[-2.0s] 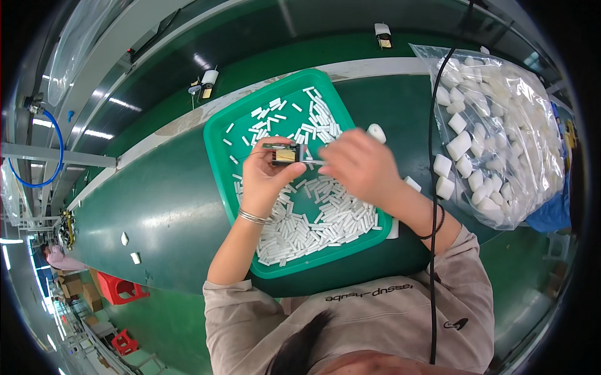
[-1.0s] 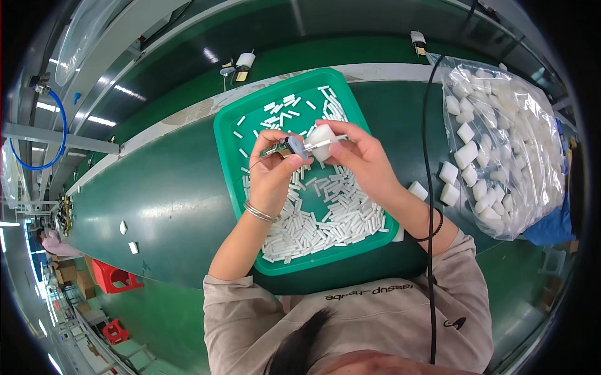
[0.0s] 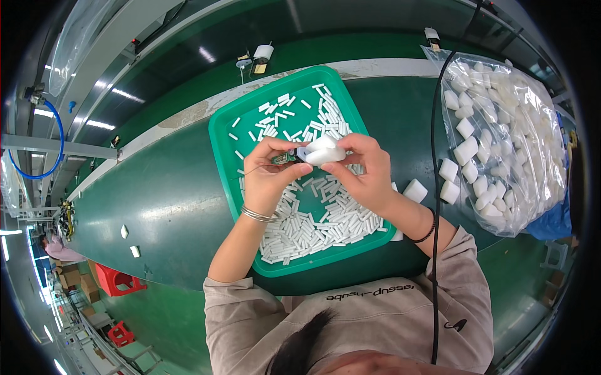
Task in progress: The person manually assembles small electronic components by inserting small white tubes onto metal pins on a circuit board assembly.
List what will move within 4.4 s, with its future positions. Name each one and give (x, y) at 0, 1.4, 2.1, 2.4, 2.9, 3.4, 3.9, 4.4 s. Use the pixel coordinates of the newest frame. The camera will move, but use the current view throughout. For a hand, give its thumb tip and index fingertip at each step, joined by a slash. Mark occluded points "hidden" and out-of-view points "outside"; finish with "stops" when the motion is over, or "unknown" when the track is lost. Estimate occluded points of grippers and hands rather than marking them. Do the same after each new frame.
circuit board assembly with metal pin: (290, 156) hidden (178, 91) stops
circuit board assembly with metal pin: (243, 61) (243, 61) (258, 31) (259, 111) (265, 127) (260, 128) (278, 142) (298, 161)
white foam block: (324, 152) hidden (184, 78) stops
left hand: (311, 166)/(295, 145) (169, 82)/(141, 88) (258, 32)/(259, 33) (263, 119)/(263, 105) (277, 136)/(272, 116) (275, 138)/(266, 117) (300, 156)/(280, 129) (322, 171)/(304, 147)
right hand: (327, 163)/(339, 139) (330, 197)/(323, 168) (331, 172)/(333, 174) (333, 153)/(331, 157) (336, 153)/(332, 157) (335, 153)/(333, 157) (329, 156)/(331, 155) (337, 156)/(338, 149)

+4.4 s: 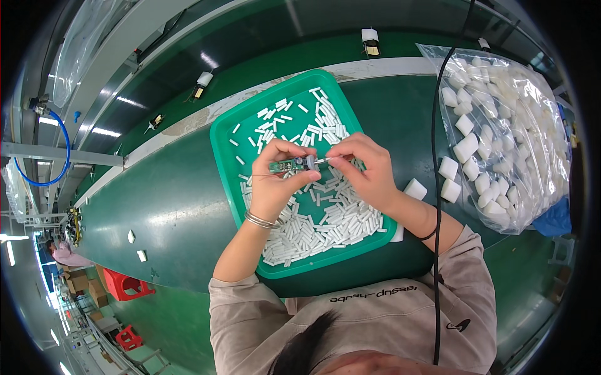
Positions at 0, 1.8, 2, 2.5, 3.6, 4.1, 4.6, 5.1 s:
circuit board assembly with metal pin: (294, 164) (292, 143) (284, 147) (268, 156) (263, 157) (279, 148) (288, 161) (273, 173)
white foam block: hidden hidden hidden hidden (322, 138) (323, 153) (324, 160) (318, 158)
bunch of white foam blocks: hidden (462, 116) (456, 129) (400, 143) (420, 152) stops
small white tube: (323, 161) (302, 149) hidden hidden hidden (310, 150) hidden hidden
left hand: (319, 173)/(301, 150) (292, 152)/(279, 136) (293, 145)/(279, 128) (296, 139)/(280, 124) (274, 151)/(264, 136) (296, 162)/(277, 142) (315, 175)/(301, 154) (314, 166)/(299, 147)
right hand: (334, 158)/(335, 151) (476, 77)/(470, 79) (474, 86)/(464, 90) (404, 97)/(402, 90) (331, 140)/(329, 121) (333, 159)/(333, 130) (328, 175)/(345, 153) (325, 166)/(343, 150)

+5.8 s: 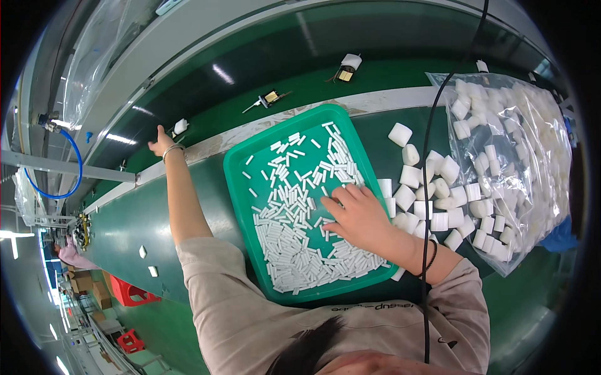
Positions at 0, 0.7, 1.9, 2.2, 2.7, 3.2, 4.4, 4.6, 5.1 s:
circuit board assembly with metal pin: (269, 98) (258, 86) (300, 202) (304, 203) (302, 196) (289, 205) (302, 216) (294, 220) (186, 136)
white foam block: hidden hidden hidden hidden hidden (345, 202) (333, 207) (324, 209) (189, 124)
small white tube: hidden (324, 196) (327, 207) (327, 204) (325, 191) (316, 186) hidden hidden hidden
left hand: (161, 122)/(152, 136) (273, 82)/(267, 81) (321, 202)/(314, 190) (327, 203)/(314, 187) (316, 192)/(309, 178) (304, 198)/(294, 177) (333, 210)/(322, 186) (331, 209)/(320, 184) (188, 122)/(184, 123)
right hand: (332, 225)/(327, 198) (330, 211)/(331, 202) (340, 206)/(338, 197) (343, 208)/(341, 198) (409, 155)/(423, 129) (348, 194)/(342, 163) (344, 208)/(357, 192) (343, 201)/(352, 187) (329, 225)/(324, 206)

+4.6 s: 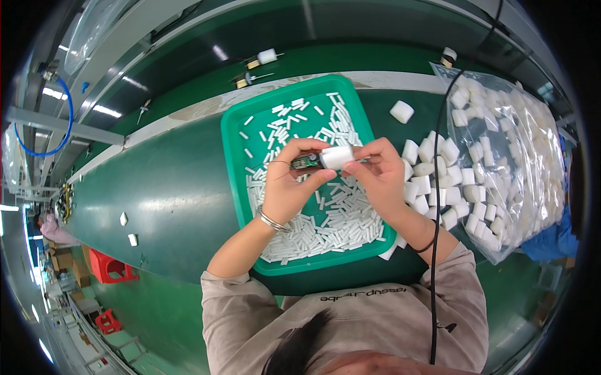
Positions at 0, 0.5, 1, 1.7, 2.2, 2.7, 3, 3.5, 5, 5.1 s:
circuit board assembly with metal pin: (306, 162) (186, 97) (270, 72) stops
circuit board assembly with metal pin: (243, 82) (243, 82) (243, 82) (325, 140) (324, 155) (329, 160) (332, 162) (337, 166) (324, 144) (320, 149)
white foam block: (336, 157) (191, 85) (275, 59) stops
small white tube: hidden hidden hidden (331, 157) (355, 146) (356, 146) (349, 152) (339, 163) (330, 144) hidden
left hand: (334, 170)/(326, 144) (188, 84)/(183, 85) (272, 68)/(254, 57) (288, 120)/(313, 112) (324, 163)/(317, 146) (324, 165)/(326, 144) (326, 164)/(334, 150) (331, 172)/(329, 152) (322, 155)/(322, 134) (324, 162)/(321, 139)
right hand: (347, 164)/(356, 151) (327, 192)/(324, 171) (325, 203)/(323, 188) (344, 162)/(340, 150) (360, 148)/(359, 139) (363, 145)/(361, 138) (350, 158)/(350, 153) (351, 161)/(351, 155) (350, 156)/(358, 121) (348, 162)/(359, 123)

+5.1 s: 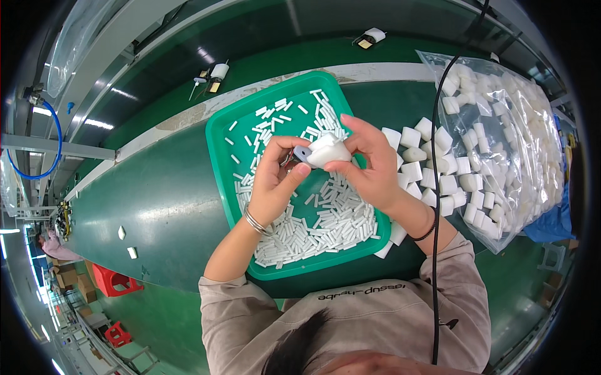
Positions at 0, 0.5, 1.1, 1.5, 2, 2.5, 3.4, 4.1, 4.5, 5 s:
circuit board assembly with metal pin: (295, 156) (302, 157) (302, 162) (299, 164) (151, 101) (193, 93) stops
circuit board assembly with metal pin: (202, 77) (202, 77) (202, 77) (202, 77) (202, 77) (278, 38) (281, 84) (292, 150) (241, 143) (252, 154)
white foam block: (329, 152) (326, 147) (322, 152) (320, 153) (157, 90) (190, 82) stops
small white tube: hidden hidden hidden hidden hidden hidden hidden (342, 134) (312, 157) (312, 167)
left hand: (307, 164)/(303, 140) (318, 168)/(312, 138) (316, 168)/(318, 133) (320, 167)/(317, 138) (154, 98)/(150, 101) (265, 53)/(251, 52) (222, 108)/(217, 83) (305, 165)/(296, 140) (248, 151)/(266, 125) (263, 161)/(269, 137)
right hand: (331, 163)/(339, 121) (331, 157)/(345, 136) (334, 154)/(350, 145) (330, 154)/(346, 143) (299, 207)/(296, 180) (322, 165)/(326, 137) (312, 159)/(316, 156) (342, 138)/(339, 128) (324, 153)/(317, 150) (318, 160)/(313, 157)

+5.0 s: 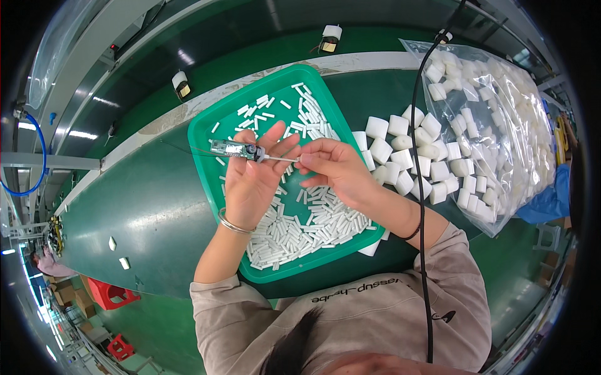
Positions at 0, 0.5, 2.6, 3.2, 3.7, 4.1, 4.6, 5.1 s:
circuit board assembly with metal pin: (238, 150) (248, 153) (264, 174) (267, 171) (266, 170) (268, 172) (268, 164) (255, 165)
left hand: (249, 158)/(254, 133) (268, 160)/(264, 135) (293, 186)/(266, 157) (296, 182)/(272, 155) (297, 178)/(274, 152) (301, 179)/(279, 153) (296, 170)/(280, 152) (290, 167)/(271, 148)
right hand: (306, 153)/(301, 150) (305, 160)/(301, 156) (317, 168)/(318, 161) (313, 167)/(314, 161) (315, 162)/(318, 155) (315, 163)/(317, 159) (317, 170)/(312, 158) (321, 154)/(321, 150)

